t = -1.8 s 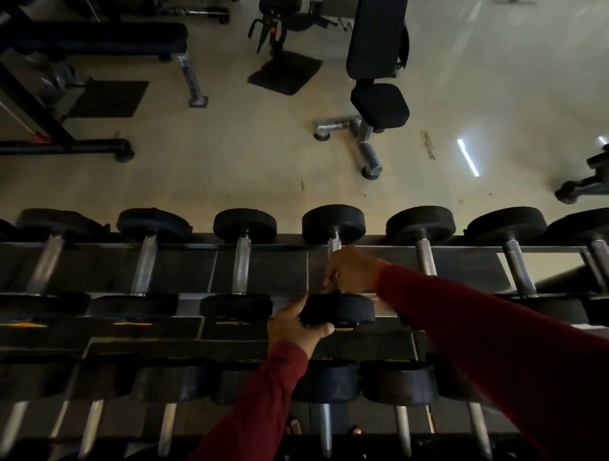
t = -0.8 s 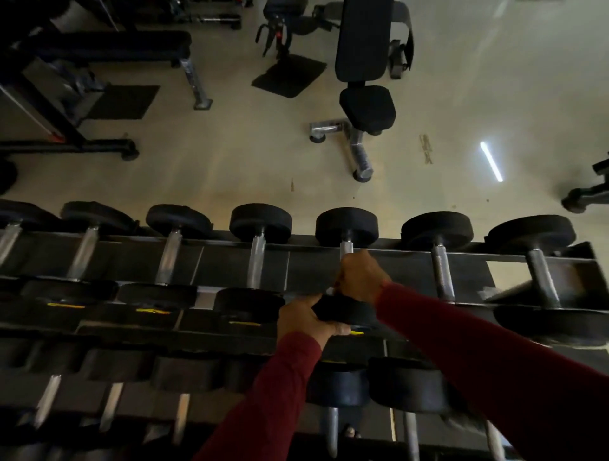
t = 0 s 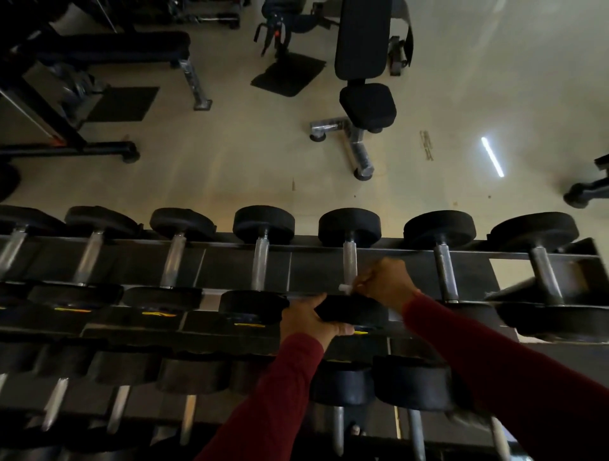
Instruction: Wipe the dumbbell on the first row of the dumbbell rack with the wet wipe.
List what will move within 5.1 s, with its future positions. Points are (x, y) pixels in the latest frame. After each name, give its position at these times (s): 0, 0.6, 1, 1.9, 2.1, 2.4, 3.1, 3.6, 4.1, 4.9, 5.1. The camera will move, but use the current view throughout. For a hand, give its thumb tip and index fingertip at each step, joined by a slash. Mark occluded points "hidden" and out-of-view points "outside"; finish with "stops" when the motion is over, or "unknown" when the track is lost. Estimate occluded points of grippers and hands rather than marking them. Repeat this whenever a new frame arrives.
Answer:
small white wet wipe: (346, 288) (357, 243) (349, 243) (333, 248) (339, 241) (332, 246) (360, 284) (342, 257) (354, 258) (373, 260) (372, 258)
left hand: (361, 330)/(325, 295) (354, 332)/(325, 295) (353, 331)/(324, 295) (356, 330)/(325, 294) (355, 333)/(328, 299) (357, 331)/(325, 295) (357, 330)/(325, 296) (359, 330)/(325, 294) (359, 330)/(326, 295) (377, 332)/(373, 300) (375, 334)/(371, 302)
right hand: (352, 286)/(357, 283) (360, 244)/(364, 249) (355, 242)/(359, 241) (338, 245)/(335, 242) (348, 239)/(345, 243) (338, 245)/(334, 245) (366, 282)/(370, 285) (343, 257)/(347, 262) (345, 258)/(341, 254) (380, 261)/(376, 259) (380, 257)/(376, 256)

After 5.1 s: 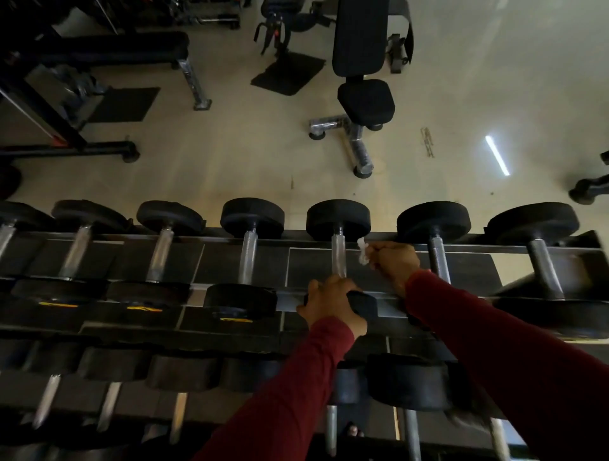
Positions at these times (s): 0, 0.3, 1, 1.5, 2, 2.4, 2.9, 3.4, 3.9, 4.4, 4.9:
small white wet wipe: (363, 251) (346, 244) (333, 240) (322, 252) (362, 258) (461, 266) (438, 288) (426, 288) (426, 287) (429, 286) (452, 284)
left hand: (364, 329)/(360, 296) (366, 333)/(355, 296) (354, 327)/(316, 289) (350, 327)/(311, 291) (328, 306)/(318, 287) (433, 323)/(416, 292) (476, 321)/(440, 303) (470, 320)/(440, 304) (471, 321)/(439, 304) (473, 321)/(435, 305) (470, 319)/(425, 299)
right hand: (371, 251)/(367, 249) (350, 244)/(347, 242) (336, 240)/(337, 240) (328, 238)/(326, 238) (366, 253)/(361, 250) (453, 270)/(459, 268) (444, 284)/(447, 281) (430, 278)/(438, 277) (435, 276)/(439, 275) (435, 281)/(447, 280) (457, 288)/(461, 288)

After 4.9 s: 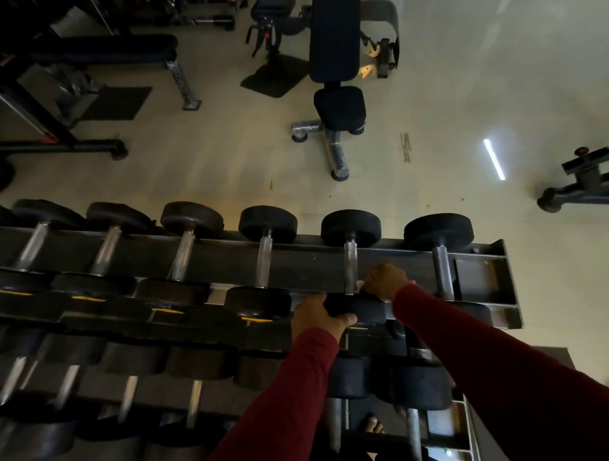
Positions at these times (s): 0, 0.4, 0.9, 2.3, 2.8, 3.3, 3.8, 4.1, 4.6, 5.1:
small white wet wipe: (360, 284) (353, 285) (344, 269) (359, 242) (338, 248) (334, 249) (352, 245) (349, 285) (339, 261) (364, 256)
left hand: (355, 315)/(327, 296) (356, 316)/(332, 301) (356, 317)/(333, 302) (354, 315)/(334, 304) (356, 318)/(336, 304) (358, 317)/(334, 302) (357, 316)/(333, 303) (357, 315)/(331, 298) (354, 317)/(327, 296) (370, 336)/(368, 296)
right hand: (363, 288)/(368, 288) (362, 285)/(367, 288) (350, 270)/(353, 267) (362, 243)/(362, 248) (344, 251)/(343, 249) (344, 249)/(340, 250) (357, 250)/(357, 246) (353, 288)/(355, 285) (348, 247)/(346, 246) (368, 258)/(366, 256)

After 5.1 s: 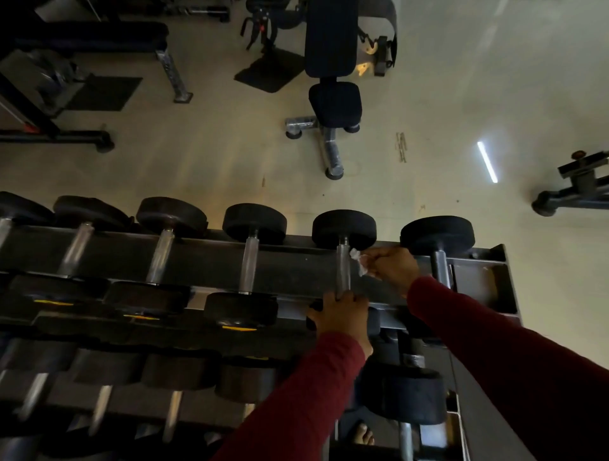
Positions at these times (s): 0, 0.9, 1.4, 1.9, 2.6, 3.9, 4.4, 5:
small white wet wipe: (358, 260) (348, 251) (341, 264) (333, 281) (368, 271) (431, 305) (441, 300) (456, 297)
black dumbbell with chrome handle: (442, 277) (442, 277) (442, 277) (442, 277) (442, 277) (455, 281) stops
left hand: (363, 348)/(361, 304) (368, 346)/(361, 304) (352, 340)/(326, 300) (358, 341)/(329, 309) (338, 330)/(328, 303) (475, 346)/(433, 310) (469, 346)/(421, 307) (472, 347)/(420, 306)
right hand: (362, 263)/(360, 260) (351, 257)/(350, 254) (350, 262)/(345, 263) (342, 266)/(340, 265) (377, 269)/(365, 265) (443, 297)/(445, 292) (450, 300)/(448, 297) (460, 304)/(460, 301)

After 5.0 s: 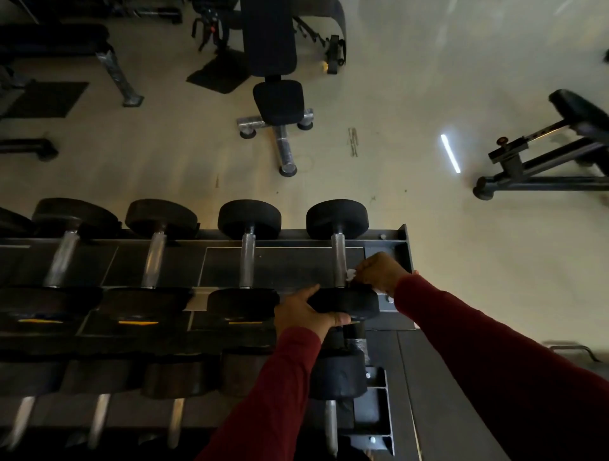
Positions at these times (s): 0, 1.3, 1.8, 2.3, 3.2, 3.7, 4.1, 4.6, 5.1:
small white wet wipe: (351, 275) (342, 231) (336, 232) (340, 241) (349, 257) (335, 240) (329, 273) (353, 247) (352, 245)
left hand: (352, 318)/(317, 286) (352, 319)/(318, 286) (353, 319)/(318, 287) (356, 321)/(322, 289) (349, 316)/(332, 288) (351, 317)/(330, 285) (353, 317)/(329, 283) (365, 325)/(361, 295) (370, 322)/(358, 288)
right hand: (353, 281)/(355, 279) (346, 233)/(349, 237) (342, 233)/(342, 236) (324, 243)/(322, 239) (348, 266)/(351, 268) (341, 239)/(341, 242) (333, 264)/(339, 257) (355, 245)/(356, 247) (356, 246)/(355, 242)

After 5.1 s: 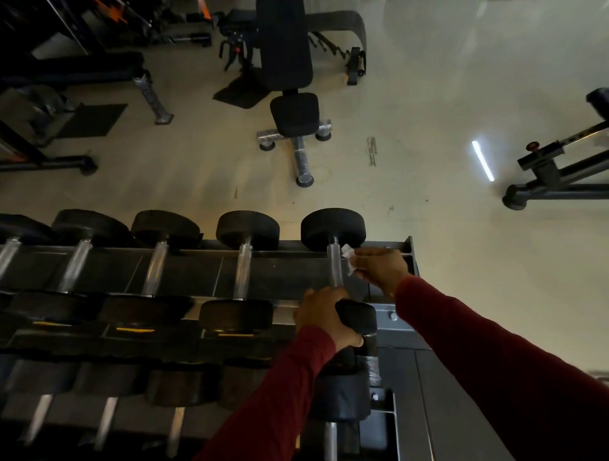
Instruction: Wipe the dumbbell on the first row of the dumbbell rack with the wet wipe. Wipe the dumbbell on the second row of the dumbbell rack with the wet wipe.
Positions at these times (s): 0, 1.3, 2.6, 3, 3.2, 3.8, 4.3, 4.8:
small white wet wipe: (348, 258) (320, 278) hidden hidden hidden outside outside outside
left hand: (362, 340)/(351, 304) (339, 339)/(317, 314) unknown
right hand: (352, 259)/(352, 254) (322, 268)/(324, 265) unknown

